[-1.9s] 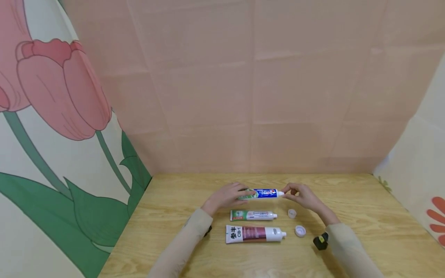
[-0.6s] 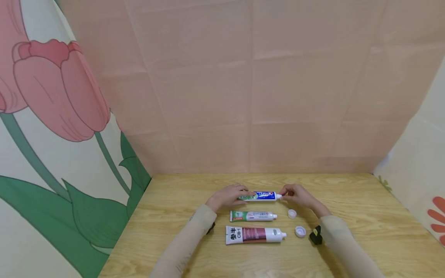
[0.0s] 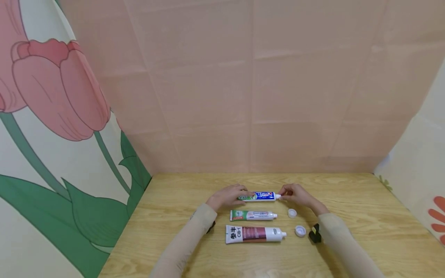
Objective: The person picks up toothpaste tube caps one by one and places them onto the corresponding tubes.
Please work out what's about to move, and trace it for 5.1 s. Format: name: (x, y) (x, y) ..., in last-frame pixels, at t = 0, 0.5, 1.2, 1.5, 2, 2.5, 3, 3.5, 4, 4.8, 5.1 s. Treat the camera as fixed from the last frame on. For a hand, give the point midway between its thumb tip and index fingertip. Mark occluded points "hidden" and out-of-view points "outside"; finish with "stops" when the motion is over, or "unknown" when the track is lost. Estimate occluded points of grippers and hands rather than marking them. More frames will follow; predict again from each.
left hand: (259, 200) (258, 200) (258, 200) (257, 199) (257, 199) (256, 199) (257, 200) (260, 205) (260, 212) (263, 215) (262, 215)
right hand: (288, 197) (288, 197) (292, 198) (292, 198) (293, 199) (295, 201) (297, 200) (300, 202) (301, 205) (300, 212) (300, 212)

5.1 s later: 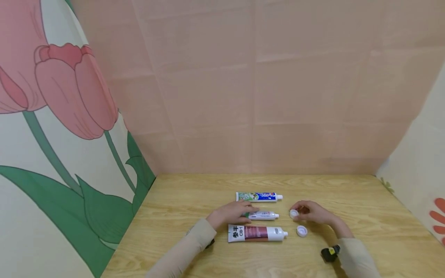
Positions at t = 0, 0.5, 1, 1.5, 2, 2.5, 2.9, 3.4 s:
white and green toothpaste tube: (256, 215) (256, 216) (256, 215) (256, 211) (257, 202) (256, 205) (257, 207) (259, 204)
white toothpaste cap: (294, 214) (293, 212) (293, 212) (292, 208) (288, 199) (285, 204) (284, 208) (284, 204)
left hand: (264, 216) (265, 216) (264, 215) (263, 211) (262, 204) (260, 207) (260, 210) (263, 208)
right hand: (302, 214) (301, 214) (300, 214) (299, 209) (296, 200) (294, 207) (292, 209) (290, 205)

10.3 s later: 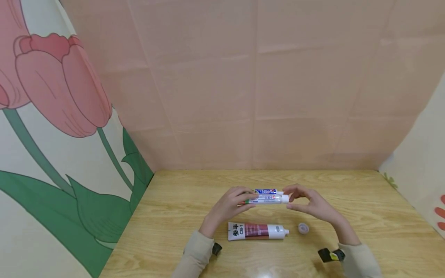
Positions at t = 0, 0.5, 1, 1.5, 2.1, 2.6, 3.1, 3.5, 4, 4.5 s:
white and green toothpaste tube: (261, 199) (262, 199) (261, 200) (261, 200) (261, 199) (260, 202) (257, 209) (257, 209) (260, 201) (263, 197)
white toothpaste cap: (286, 198) (285, 200) (285, 199) (285, 200) (285, 199) (284, 202) (283, 210) (283, 211) (285, 201) (286, 196)
left hand: (264, 203) (265, 203) (265, 204) (265, 204) (264, 204) (264, 207) (261, 214) (261, 214) (263, 206) (266, 201)
right hand: (295, 199) (296, 200) (296, 199) (296, 199) (294, 200) (295, 203) (294, 210) (295, 210) (293, 201) (295, 197)

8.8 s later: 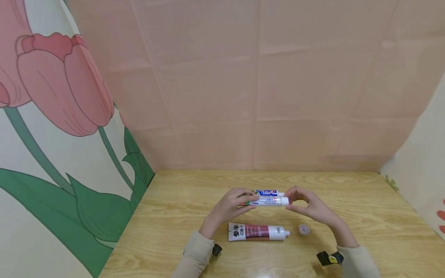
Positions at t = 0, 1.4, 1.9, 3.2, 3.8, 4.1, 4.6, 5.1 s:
white and green toothpaste tube: (261, 201) (257, 208) (258, 209) (259, 210) stops
white toothpaste cap: (285, 201) (283, 209) stops
left hand: (265, 205) (261, 213) stops
right hand: (295, 203) (293, 210) (293, 213) (295, 215) (296, 214) stops

